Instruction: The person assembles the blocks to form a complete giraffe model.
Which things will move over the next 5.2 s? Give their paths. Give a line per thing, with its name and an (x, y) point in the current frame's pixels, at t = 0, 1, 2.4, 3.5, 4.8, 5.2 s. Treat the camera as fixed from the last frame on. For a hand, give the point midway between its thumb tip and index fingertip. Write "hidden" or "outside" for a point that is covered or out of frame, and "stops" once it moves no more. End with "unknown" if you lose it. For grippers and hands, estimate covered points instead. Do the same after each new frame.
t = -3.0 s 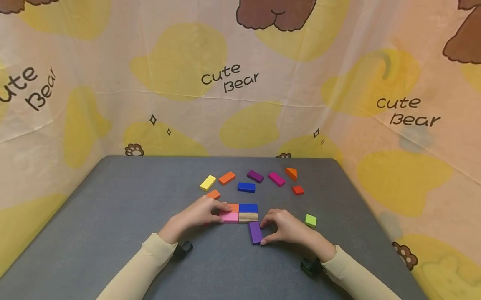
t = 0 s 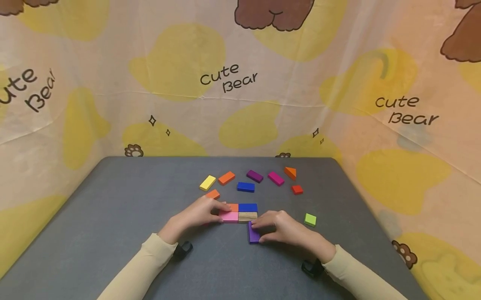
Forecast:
orange rectangular block: (213, 195) (213, 195) (211, 198) (210, 199) (221, 227) (222, 231)
left hand: (225, 216) (225, 216) (208, 199) (207, 199) (219, 227) (220, 233)
right hand: (253, 235) (247, 220) unknown

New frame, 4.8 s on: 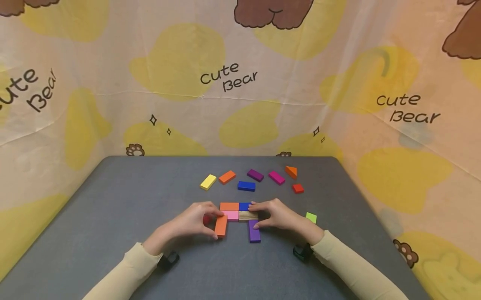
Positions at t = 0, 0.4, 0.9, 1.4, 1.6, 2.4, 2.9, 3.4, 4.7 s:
hot pink square block: (206, 219) hidden hidden hidden hidden hidden hidden (205, 218) (211, 229)
left hand: (219, 226) (220, 232) (218, 235) (218, 235) (218, 235) (218, 233) (217, 231) (200, 219) (206, 229)

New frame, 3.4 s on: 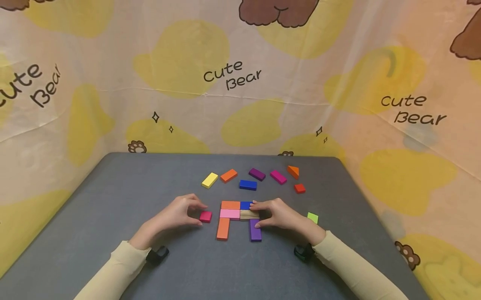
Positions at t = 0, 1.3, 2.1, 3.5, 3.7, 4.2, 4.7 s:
hot pink square block: (206, 217) (213, 227) (220, 243) stops
left hand: (201, 217) (207, 227) (214, 244) stops

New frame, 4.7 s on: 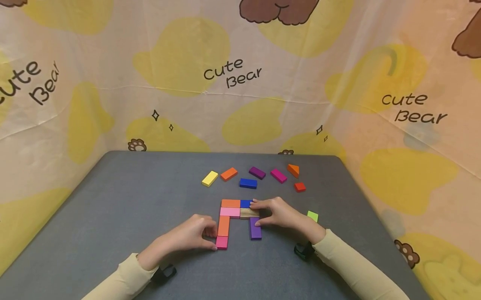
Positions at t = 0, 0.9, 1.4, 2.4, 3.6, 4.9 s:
lime green square block: (313, 216) (313, 216) (313, 216) (313, 216) (312, 217) (293, 219)
left hand: (213, 244) (221, 216) (227, 217) stops
right hand: (249, 216) (249, 217) (249, 216) (286, 202) (311, 220) (291, 222)

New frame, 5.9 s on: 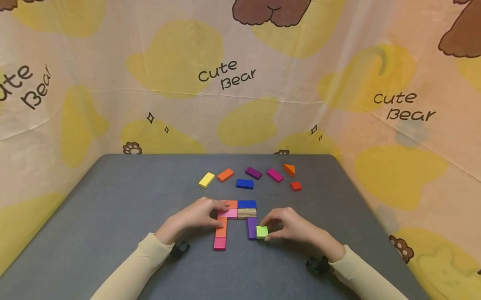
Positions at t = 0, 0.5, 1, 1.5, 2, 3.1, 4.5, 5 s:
lime green square block: (262, 232) (257, 239) (256, 241) stops
right hand: (260, 235) (255, 241) (254, 242) (254, 247) (257, 245) (259, 246) (260, 235) (268, 192)

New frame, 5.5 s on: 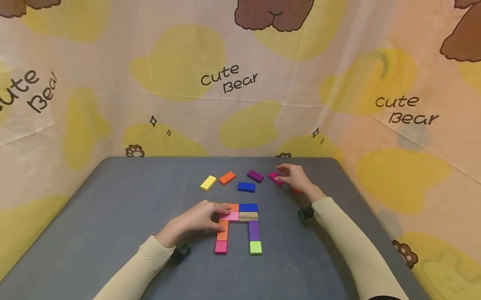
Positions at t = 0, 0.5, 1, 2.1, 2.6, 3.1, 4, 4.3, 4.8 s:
magenta rectangular block: (276, 178) (276, 179) (276, 179) (274, 182) (273, 183) (273, 184) (270, 189) (268, 193) (265, 203)
right hand: (274, 174) (274, 175) (273, 177) (273, 181) (272, 184) (271, 184) (268, 189) (266, 194) (263, 205)

